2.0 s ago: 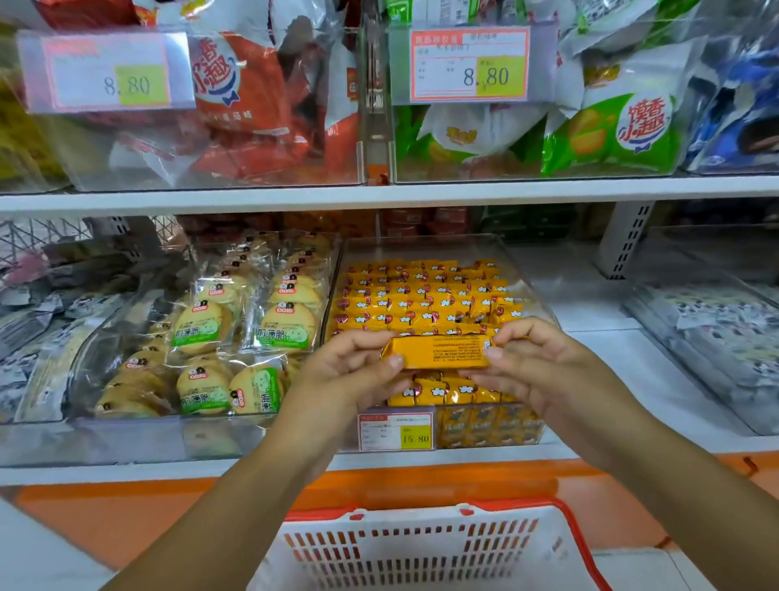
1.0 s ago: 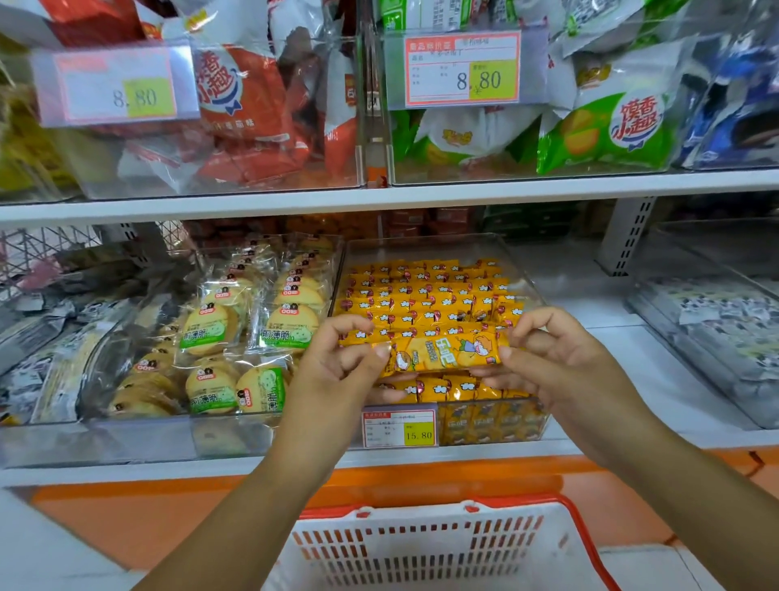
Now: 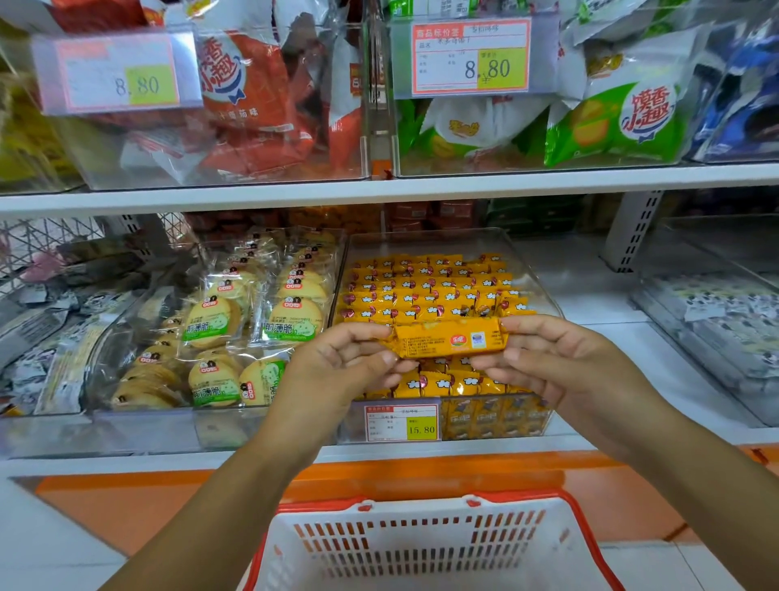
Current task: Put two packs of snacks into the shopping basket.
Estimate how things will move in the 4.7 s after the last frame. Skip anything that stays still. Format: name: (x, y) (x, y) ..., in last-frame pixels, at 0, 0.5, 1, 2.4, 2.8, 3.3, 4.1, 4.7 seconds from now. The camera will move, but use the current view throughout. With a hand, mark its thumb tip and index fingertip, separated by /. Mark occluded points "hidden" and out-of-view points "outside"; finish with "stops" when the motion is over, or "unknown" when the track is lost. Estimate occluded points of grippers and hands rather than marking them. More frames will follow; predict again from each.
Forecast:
small orange snack pack: (447, 338) (445, 345) (453, 346) (484, 286) (476, 304) hidden hidden hidden
small orange snack pack: hidden hidden hidden hidden hidden (506, 300) (514, 326) (442, 349)
left hand: (392, 359)/(393, 333) (386, 338)/(381, 336) (398, 361)/(400, 336) (454, 326)/(449, 298) (451, 328)/(451, 298) (503, 329)/(503, 297) (469, 334)/(482, 329) (397, 359)/(397, 331)
right hand: (507, 356)/(491, 326) (508, 349)/(505, 344) (495, 363)/(496, 339) (487, 281)/(482, 259) (468, 313)/(461, 310) (502, 305)/(498, 299) (562, 288)/(555, 290) (484, 347)/(480, 331)

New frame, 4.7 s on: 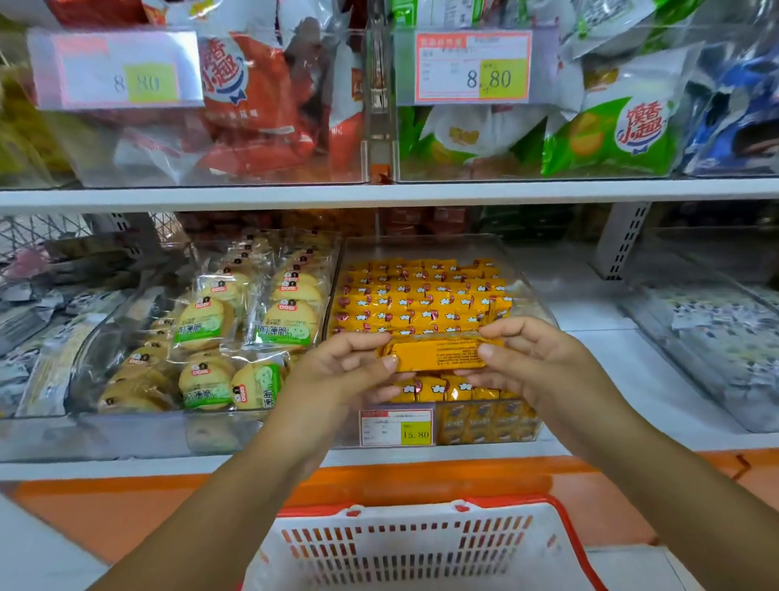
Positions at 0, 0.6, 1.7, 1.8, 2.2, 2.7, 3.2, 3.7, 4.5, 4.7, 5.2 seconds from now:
small orange snack pack: (438, 353) (436, 346) (434, 350) (435, 350) (433, 344) (436, 351) (438, 354) (444, 346) (502, 290) (495, 289) (485, 317)
left hand: (393, 363)/(392, 336) (381, 368)/(390, 332) (380, 355)/(383, 340) (377, 354)/(384, 340) (376, 357)/(376, 335) (373, 344)/(371, 340) (387, 360)/(390, 342) (394, 362)/(396, 335) (468, 335)/(467, 304) stops
right hand: (480, 352)/(475, 336) (498, 362)/(475, 326) (489, 361)/(475, 341) (488, 356)/(474, 342) (483, 359)/(479, 338) (490, 354)/(494, 342) (487, 356)/(478, 340) (486, 350)/(474, 332) (500, 289)/(508, 274) (492, 276)/(501, 253) (485, 310)/(477, 310)

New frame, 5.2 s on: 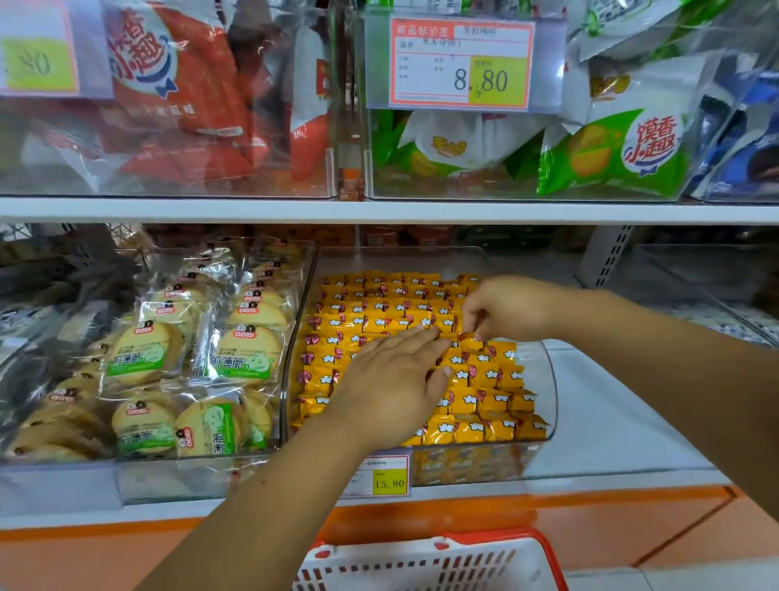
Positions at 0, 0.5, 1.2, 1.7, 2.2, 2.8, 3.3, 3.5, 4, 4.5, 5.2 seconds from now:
small orange snack pack: hidden hidden (489, 336) (421, 401) (419, 386) (416, 402) (413, 399) (415, 399) (416, 403) (412, 402) (414, 396)
left hand: (448, 363)/(450, 326) (494, 344)/(494, 318) (464, 366)/(461, 334) (367, 426)/(369, 381) (355, 429)/(368, 371) (348, 400)/(343, 382) (352, 415)/(357, 391) (345, 403)/(361, 393) (347, 409)/(357, 409) (345, 392)/(352, 380) (352, 403)/(367, 376)
right hand: (470, 333)/(461, 332) (480, 317)/(480, 314) (558, 316)/(555, 317) (478, 410)/(463, 375) (482, 400)/(453, 357) (481, 397)/(495, 387) (471, 412)/(456, 377) (478, 401)/(458, 382) (479, 414)/(486, 414) (476, 400)/(471, 393) (470, 416)/(456, 373)

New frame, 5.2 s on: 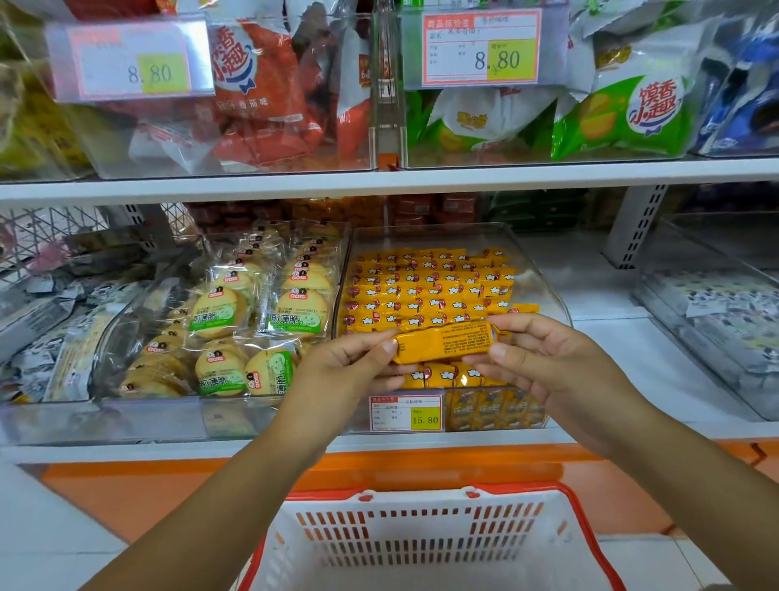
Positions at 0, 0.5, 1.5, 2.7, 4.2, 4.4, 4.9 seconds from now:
small orange snack pack: (444, 341) (470, 337) (515, 293) hidden hidden hidden hidden
small orange snack pack: hidden hidden hidden (497, 267) (442, 345) stops
left hand: (392, 348)/(403, 327) (421, 341)/(425, 358) (498, 314)/(496, 290) (483, 298)/(471, 263) (379, 334)/(382, 339) (384, 338)/(383, 335) (383, 346)/(392, 335)
right hand: (494, 352)/(481, 323) (503, 327)/(499, 323) (513, 288)/(504, 286) (545, 252)/(539, 248) (499, 336)/(505, 348) (496, 335)/(511, 333) (495, 347)/(483, 332)

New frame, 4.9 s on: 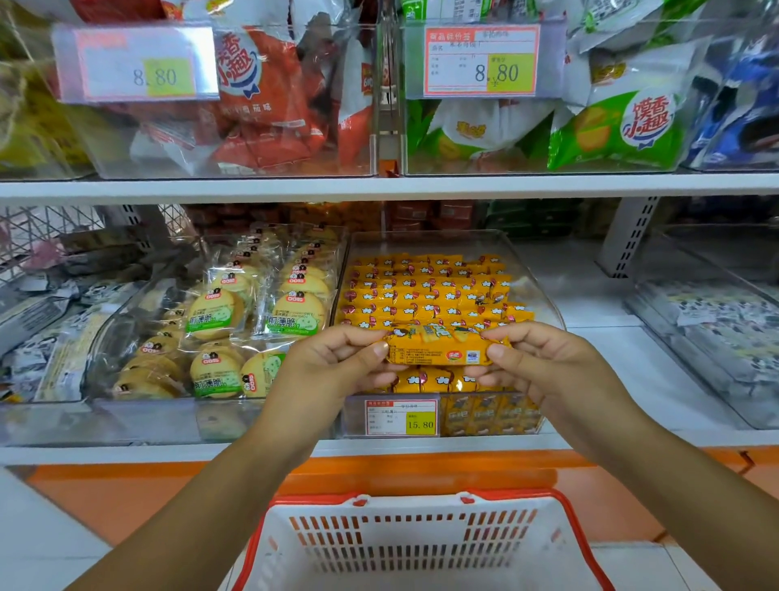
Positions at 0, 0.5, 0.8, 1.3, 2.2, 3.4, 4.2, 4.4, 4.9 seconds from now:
small orange snack pack: (438, 345) (439, 345) (438, 347) (439, 344) (448, 352) (483, 301) hidden hidden hidden
small orange snack pack: hidden hidden hidden hidden hidden hidden (470, 283) (472, 301) (442, 358)
left hand: (380, 350)/(389, 339) (380, 350)/(386, 347) (376, 340)/(377, 346) (395, 362)/(389, 334) (408, 369)/(405, 327) (449, 312)/(450, 284) (458, 307)/(438, 257) (448, 319)/(453, 289) (395, 369)/(400, 345)
right hand: (491, 353)/(479, 338) (488, 352)/(487, 349) (489, 346)/(490, 349) (485, 353)/(482, 335) (488, 340)/(489, 341) (502, 290)/(492, 291) (502, 265)/(487, 262) (530, 298)/(523, 296) (490, 358)/(482, 344)

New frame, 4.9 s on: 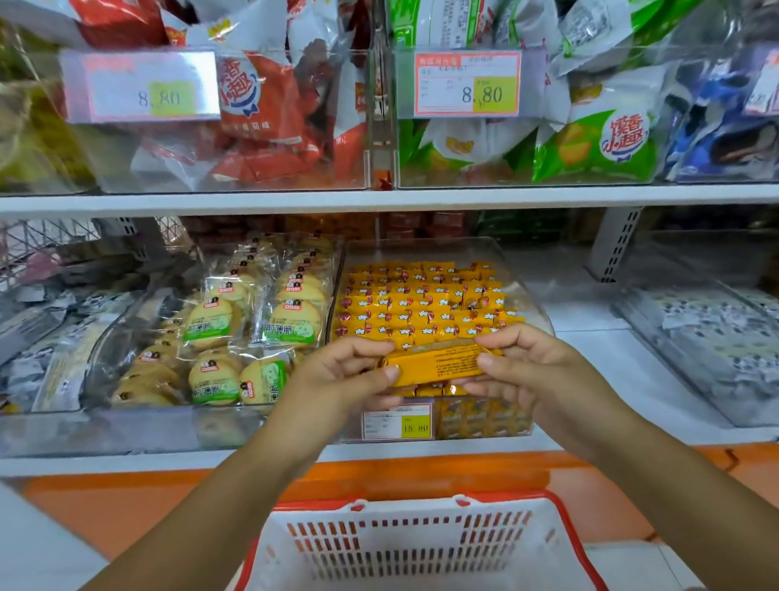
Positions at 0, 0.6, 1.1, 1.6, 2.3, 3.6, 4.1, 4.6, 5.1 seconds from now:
small orange snack pack: (436, 363) (435, 347) (436, 355) (437, 348) (434, 349) (437, 349) (467, 337) (480, 283) (462, 292)
left hand: (391, 374)/(395, 351) (378, 354)/(387, 341) (383, 351)/(389, 346) (384, 358)/(393, 343) (383, 357)/(375, 365) (394, 373)/(391, 338) (418, 351)/(420, 360) (443, 321)/(434, 288) (441, 318)/(435, 289)
right hand: (481, 363)/(473, 348) (485, 353)/(489, 353) (480, 345)/(479, 350) (487, 347)/(475, 332) (486, 353)/(502, 360) (480, 363)/(474, 328) (493, 332)/(503, 321) (478, 281)/(474, 260) (449, 277)/(445, 278)

